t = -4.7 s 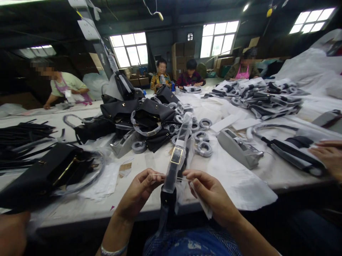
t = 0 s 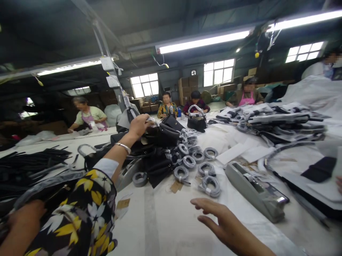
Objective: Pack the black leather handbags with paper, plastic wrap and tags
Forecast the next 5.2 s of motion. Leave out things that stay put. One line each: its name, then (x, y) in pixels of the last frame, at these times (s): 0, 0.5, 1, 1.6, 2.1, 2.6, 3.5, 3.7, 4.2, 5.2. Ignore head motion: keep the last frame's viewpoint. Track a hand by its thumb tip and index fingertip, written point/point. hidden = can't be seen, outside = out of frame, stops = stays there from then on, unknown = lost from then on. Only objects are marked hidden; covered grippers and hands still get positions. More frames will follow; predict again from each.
black leather handbag with wrapped handle: (162, 135) (174, 214) (171, 228) (173, 226) (173, 226) (173, 226) (173, 226) (173, 226) (173, 226) (170, 231)
small translucent plastic wrap sheet: hidden hidden hidden hidden (105, 219) (101, 222) outside outside outside outside
left hand: (153, 121)/(151, 120) (167, 119)/(165, 114) (159, 166)/(153, 155) (135, 241)/(137, 235) (105, 213)/(101, 214) (96, 211)/(93, 212) outside outside outside outside
right hand: (200, 217)/(192, 202) (202, 198)/(191, 183) (192, 220)/(189, 204) outside unknown

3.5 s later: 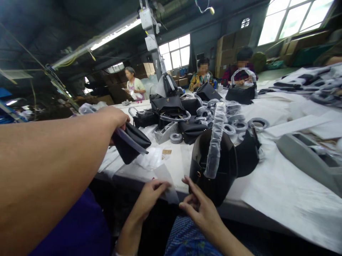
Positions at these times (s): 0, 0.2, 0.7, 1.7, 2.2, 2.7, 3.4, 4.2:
small translucent plastic wrap sheet: (166, 183) (185, 207) (193, 222) (192, 235) (200, 209) (202, 202) (201, 204) (196, 206)
left hand: (168, 181)/(170, 185) (188, 211)/(190, 207) (193, 212)/(192, 215) (196, 224)/(197, 225) (201, 192)/(205, 193) (200, 189)/(201, 184) (198, 199)/(201, 195) (190, 198)/(191, 195)
right hand: (183, 203)/(183, 179) (184, 203)/(182, 201) (215, 209)/(213, 201) (203, 206)/(201, 206) (213, 202)/(209, 197) unknown

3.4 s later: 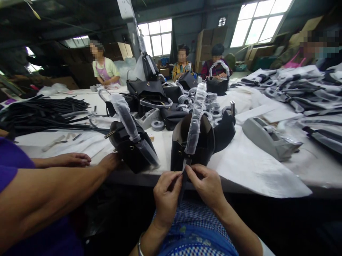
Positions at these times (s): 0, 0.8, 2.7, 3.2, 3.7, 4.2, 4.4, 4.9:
small translucent plastic wrap sheet: (183, 182) (179, 184) (183, 172) (181, 180) (180, 181) (182, 178) (184, 177) (187, 179)
left hand: (181, 178)/(183, 173) (172, 178)/(174, 175) (188, 175)/(179, 169) (188, 178)/(185, 173) (186, 179)/(185, 176) (185, 179)/(185, 179) (185, 179)/(187, 188) (188, 184)/(191, 191)
right hand: (187, 167)/(186, 175) (183, 166)/(186, 179) (297, 147)/(299, 156) (188, 173)/(188, 183) (186, 173)/(187, 183) (189, 175)/(185, 179) (186, 173)/(183, 177) (181, 174)/(178, 173)

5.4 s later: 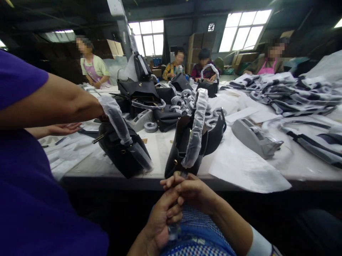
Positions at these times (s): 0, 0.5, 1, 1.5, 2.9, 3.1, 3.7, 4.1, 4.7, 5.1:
black leather handbag with wrapped handle: (188, 148) (189, 152) (207, 138) (188, 142) (189, 144) (188, 143) (188, 147) stops
small translucent plastic wrap sheet: hidden hidden hidden hidden hidden hidden (81, 159) (81, 159) (54, 171) (16, 191)
left hand: (180, 188)/(180, 195) (189, 183)/(192, 190) (161, 161)/(152, 147) (181, 172)/(175, 163) (179, 151)/(180, 139) (173, 160)/(175, 146) (105, 154)/(101, 154) (105, 156)/(101, 157) (97, 162)/(93, 162) (91, 164)/(91, 167)
right hand: (178, 191)/(171, 187) (206, 97)/(193, 109) (215, 23)/(203, 55) (197, 99)/(198, 91) (183, 181)/(181, 171) (175, 175)/(176, 173) (178, 174)/(179, 172) (179, 175)/(180, 172) (179, 176)/(180, 171) (178, 175)/(178, 174)

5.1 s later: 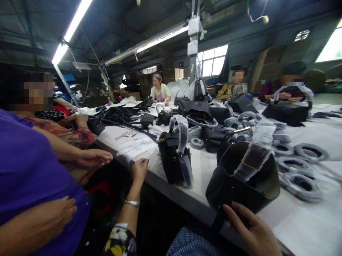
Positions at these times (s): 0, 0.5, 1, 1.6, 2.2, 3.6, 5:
black leather handbag with wrapped handle: (243, 181) (244, 183) (243, 180) (243, 179) (242, 178) (243, 173) (241, 172)
small translucent plastic wrap sheet: (128, 160) (199, 202) (217, 210) (208, 214) (198, 215) (224, 201) (227, 192)
left hand: (149, 159)/(148, 161) (196, 208)/(196, 206) (213, 208)/(218, 202) (204, 211)/(200, 209) (196, 219)/(195, 214) (224, 185)/(223, 185) (220, 205)/(228, 194)
right hand: (225, 209)/(224, 209) (226, 210)/(214, 211) (222, 207)/(221, 218) (227, 208)/(224, 219) (227, 202)/(222, 197) (231, 199)/(224, 197) (228, 191)/(224, 204)

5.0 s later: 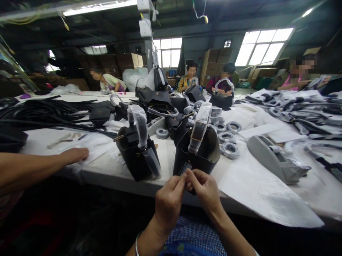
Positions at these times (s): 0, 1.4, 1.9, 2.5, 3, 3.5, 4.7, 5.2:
black leather handbag with wrapped handle: (196, 151) hidden hidden (192, 172) (201, 159) (200, 160) (200, 162) (198, 163)
small translucent plastic wrap sheet: (185, 174) hidden hidden (182, 178) (190, 181) (187, 179) (187, 185) (189, 187)
right hand: (187, 170)/(186, 182) (293, 154)/(292, 158) (312, 153)/(308, 160) (272, 180)/(263, 181) (200, 183)/(202, 173) (190, 176)/(196, 181) (187, 181)/(182, 181) (183, 181)/(180, 183)

